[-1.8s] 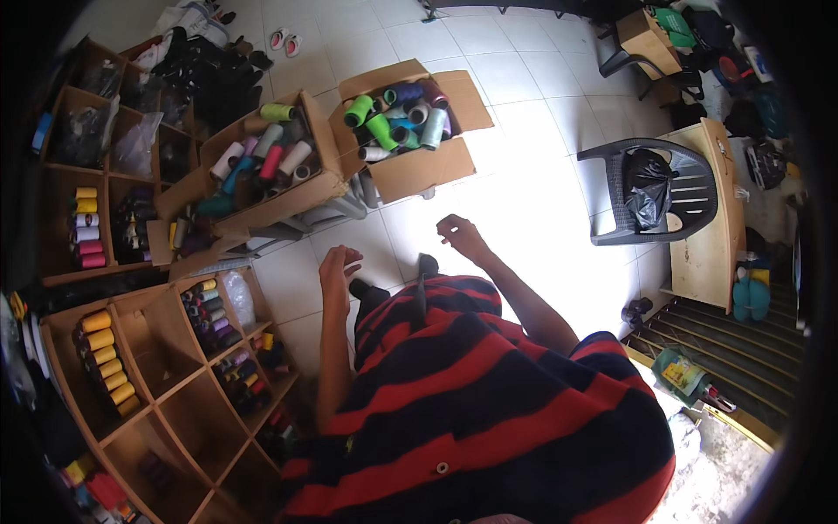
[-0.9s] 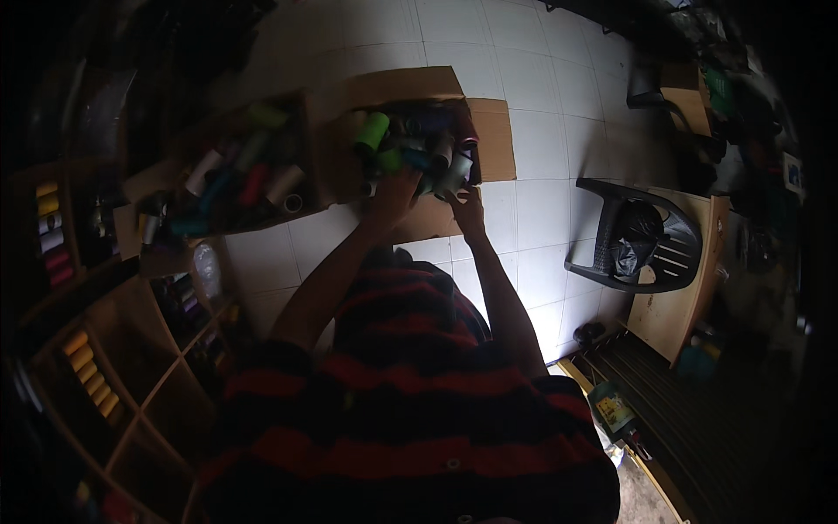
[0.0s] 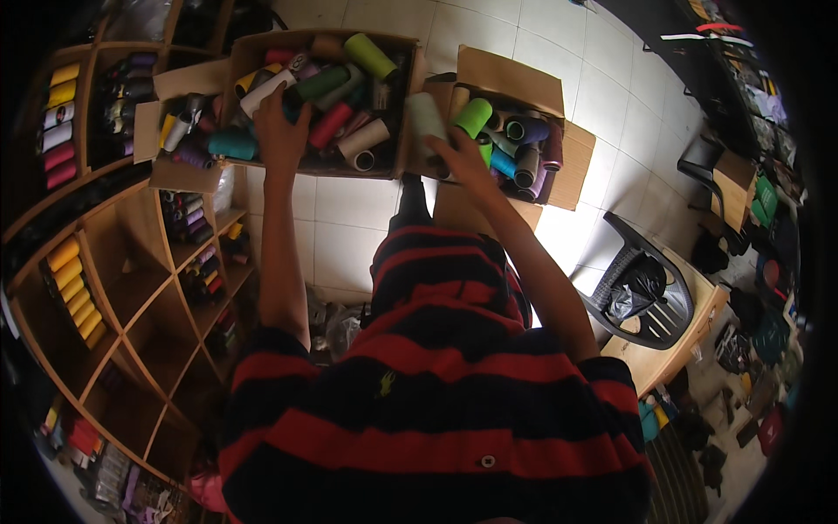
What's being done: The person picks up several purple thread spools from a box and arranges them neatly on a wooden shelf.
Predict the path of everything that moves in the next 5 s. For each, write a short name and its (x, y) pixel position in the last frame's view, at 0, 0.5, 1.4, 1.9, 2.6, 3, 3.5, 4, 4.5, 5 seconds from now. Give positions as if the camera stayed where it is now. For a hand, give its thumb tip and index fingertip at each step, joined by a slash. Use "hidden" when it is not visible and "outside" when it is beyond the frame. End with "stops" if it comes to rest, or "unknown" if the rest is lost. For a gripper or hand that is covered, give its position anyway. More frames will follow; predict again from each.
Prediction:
pale grey-green thread spool: (426, 124) (365, 106) (358, 114) stops
taupe thread spool: (526, 164) (526, 164) (506, 201) (420, 174) (327, 111) stops
pinkish lilac thread spool: (538, 181) (538, 181) (538, 181) (533, 177) (547, 196) (368, 77) (337, 63) (346, 59) stops
maroon thread spool: (553, 145) (553, 145) (553, 145) (553, 145) (553, 145) (553, 145) (553, 145) (548, 145) (548, 204) (544, 185)
left hand: (307, 104)/(285, 83) (383, 144)/(382, 123) (490, 214)/(499, 181) (434, 162)/(405, 151) (332, 123)/(308, 100) (335, 145)/(320, 126) (344, 183)/(335, 167) (469, 142)/(466, 111) (484, 134)/(482, 108) (512, 165)/(531, 141)
right hand: (427, 135)/(431, 134) (418, 161)/(418, 146) (518, 201)/(513, 193) (526, 188)/(536, 180) (553, 211)/(541, 209) (377, 99)/(386, 89) (358, 88)/(364, 65) (538, 165)/(558, 155) (540, 215)/(557, 207) (548, 156)/(547, 153)

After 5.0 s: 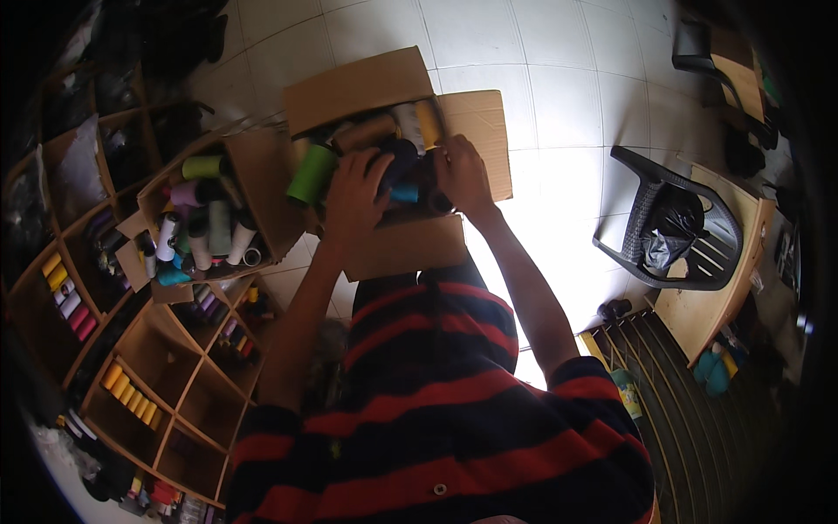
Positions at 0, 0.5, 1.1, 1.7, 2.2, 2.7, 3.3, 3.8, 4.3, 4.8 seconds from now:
navy thread spool: (397, 160) (412, 194) (412, 191) (413, 209) (397, 202) stops
white spool with yellow label: (409, 124) (410, 123) (434, 170) hidden hidden (420, 173) stops
left hand: (387, 192)/(390, 156) (412, 221)/(412, 189) (375, 188)/(370, 170) (407, 227)/(409, 207) (417, 239)/(422, 222) (379, 197)/(379, 181) (369, 187)/(364, 184) (375, 199)/(377, 183) (402, 224)/(397, 210) (401, 224)/(395, 209)
right hand: (440, 152)/(440, 147) (407, 156)/(401, 109) (439, 206)/(453, 174) (427, 171)/(400, 152) (421, 174)/(420, 167) (409, 136)/(403, 128) (403, 177)/(392, 179) (425, 180)/(420, 179) (447, 171)/(424, 164) (433, 165)/(430, 146)

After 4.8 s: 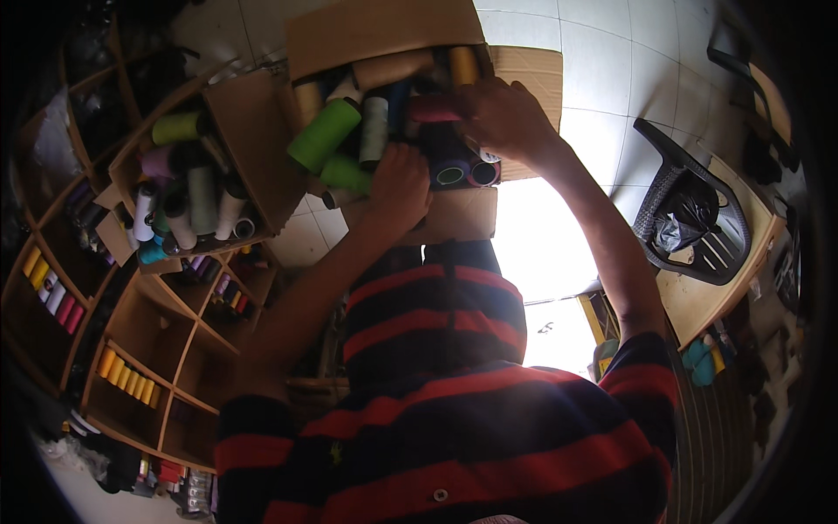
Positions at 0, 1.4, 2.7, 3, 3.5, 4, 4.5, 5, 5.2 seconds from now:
navy thread spool: (446, 157) (481, 99) (463, 86) stops
cream thread spool: hidden (304, 74) (309, 92) stops
lavender thread spool: hidden hidden hidden hidden (434, 159) (509, 201) (413, 283) (300, 377) (279, 410)
left hand: (423, 188)/(417, 169) (301, 92)/(277, 84) (303, 134)/(280, 119) (312, 133)/(289, 108) (326, 132)/(303, 107) (300, 149)/(273, 126) (431, 251)/(424, 225) (289, 323)/(316, 304) (266, 366)/(284, 348)
right hand: (470, 123)/(468, 100) (476, 117)/(509, 78) (430, 140)/(429, 126) (430, 134)/(425, 130) (465, 178)/(467, 164) (532, 185)/(552, 178) (436, 216)/(433, 188) (383, 258)/(380, 242) (307, 323)/(307, 308)

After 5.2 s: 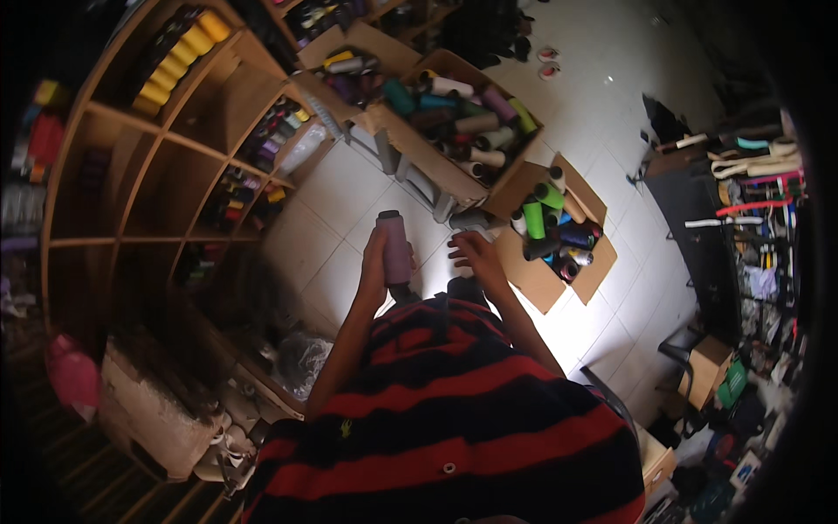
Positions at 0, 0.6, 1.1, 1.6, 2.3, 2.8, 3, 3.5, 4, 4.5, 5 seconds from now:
lavender thread spool: (394, 249) (278, 214) (180, 187) (104, 142) (112, 134) (102, 138) (96, 140) hidden hidden hidden hidden
left hand: (377, 226)/(401, 237) (298, 227)/(303, 220) (213, 204)/(209, 199) (187, 246)/(192, 238) (195, 267)/(204, 259) (188, 247)/(194, 241) (195, 209)/(203, 204) (325, 125)/(327, 117) (395, 100)/(396, 91) (388, 116)/(393, 100) (381, 84)/(389, 67)
right hand: (459, 240)/(454, 239) (310, 221)/(310, 215) (219, 200)/(214, 186) (120, 143)/(118, 130) (123, 132)/(119, 123) (121, 166)/(120, 153) (223, 133)/(220, 127) (426, 170)/(428, 170) (464, 189)/(461, 190) (435, 144)/(437, 145) (393, 108)/(411, 92)

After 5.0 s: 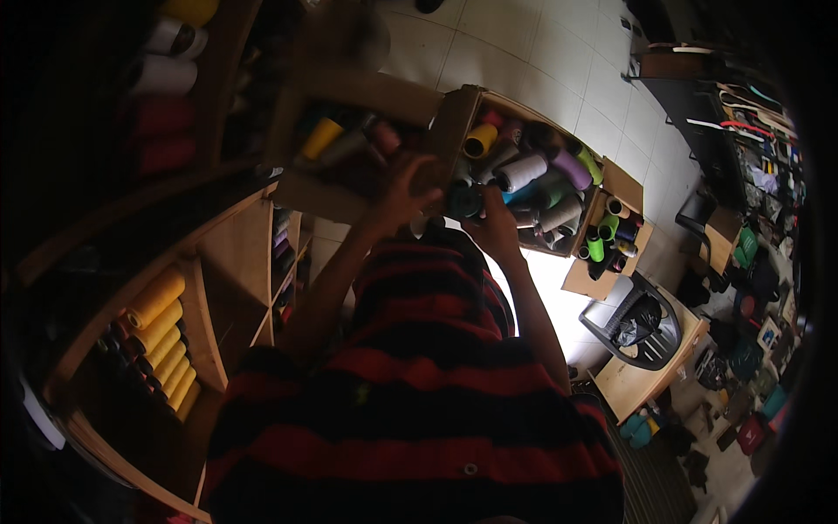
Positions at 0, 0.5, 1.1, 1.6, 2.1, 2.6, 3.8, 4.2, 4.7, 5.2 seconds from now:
teal thread spool: (465, 200) (468, 192) (445, 190) stops
grey wrapped thread spool: (343, 148) (370, 150) (384, 137) (396, 127) stops
yellow thread spool: (319, 139) (319, 139) (331, 117) (350, 110) stops
lavender thread spool: hidden hidden hidden hidden (318, 148) (300, 180) (331, 197) (339, 212) (301, 210) (311, 237)
dark red thread spool: hidden hidden hidden (338, 167) (338, 167) (338, 167) (360, 154) (352, 160) (281, 163) (285, 192)
dark purple thread spool: hidden (375, 191) (375, 191) (375, 191) (375, 191) (375, 191) (389, 176) (393, 161) (355, 156) (323, 150)
left hand: (436, 191)/(433, 159) (375, 167)/(360, 145) (364, 153)/(348, 137) (322, 157)/(323, 154) (320, 160)/(312, 149) (290, 169)/(276, 166) (355, 170)/(352, 156) (372, 182)/(354, 153) (293, 164)/(278, 158) (299, 195)/(285, 190)
right hand: (464, 218)/(476, 188) (475, 195)/(486, 168) (343, 132)/(333, 120) (347, 146)/(332, 138) (357, 151)/(337, 150) (393, 162)/(378, 161) (397, 189)/(407, 169) (401, 167)/(409, 154) (363, 159)/(372, 140) (327, 161)/(325, 141)

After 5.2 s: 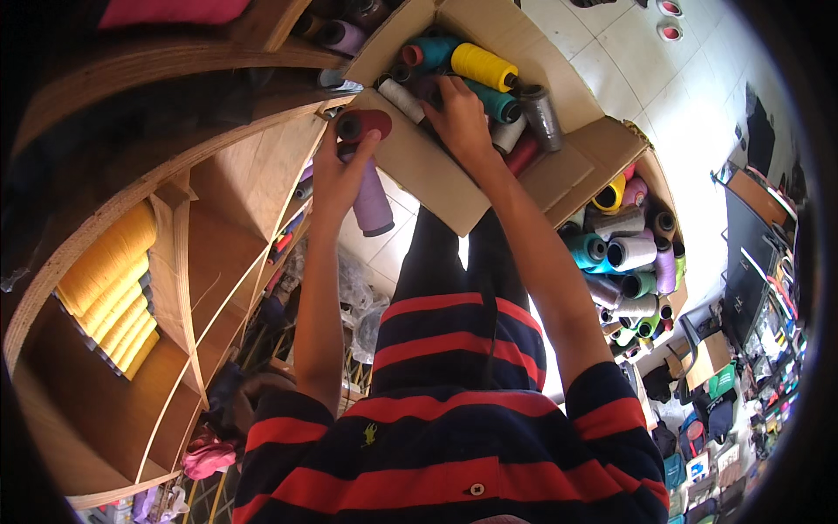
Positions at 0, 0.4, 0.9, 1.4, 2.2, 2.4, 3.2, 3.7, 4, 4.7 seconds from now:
lavender thread spool: (368, 196) (369, 205) (369, 218) (372, 229) (373, 214) (374, 214) (376, 200) (391, 163) (395, 156) (392, 130)
dark red thread spool: (363, 126) (367, 134) (369, 147) (367, 156) (370, 145) (371, 145) (371, 135) (400, 106) (409, 99) (423, 79)
purple thread spool: hidden hidden hidden hidden (465, 84) (470, 152) (480, 149) (484, 148) (492, 164) (493, 223)
purple thread spool: hidden hidden hidden hidden hidden hidden hidden hidden (437, 119) (472, 148)
left hand: (377, 136)/(357, 117) (380, 146)/(361, 122) (382, 160)/(364, 133) (381, 168)/(363, 140) (381, 157)/(367, 136) (379, 157)/(366, 138) (358, 138)/(360, 136) (396, 105)/(389, 100) (405, 100)/(397, 94) (413, 80)/(405, 81)
right hand: (427, 106)/(436, 81) (429, 92)/(428, 81) (438, 92)/(438, 74) (451, 92)/(445, 72) (479, 67)/(494, 65) (468, 92)/(475, 84) (433, 129)/(434, 123) (434, 133)/(434, 128) (437, 139)/(436, 132) (493, 161)/(507, 146)

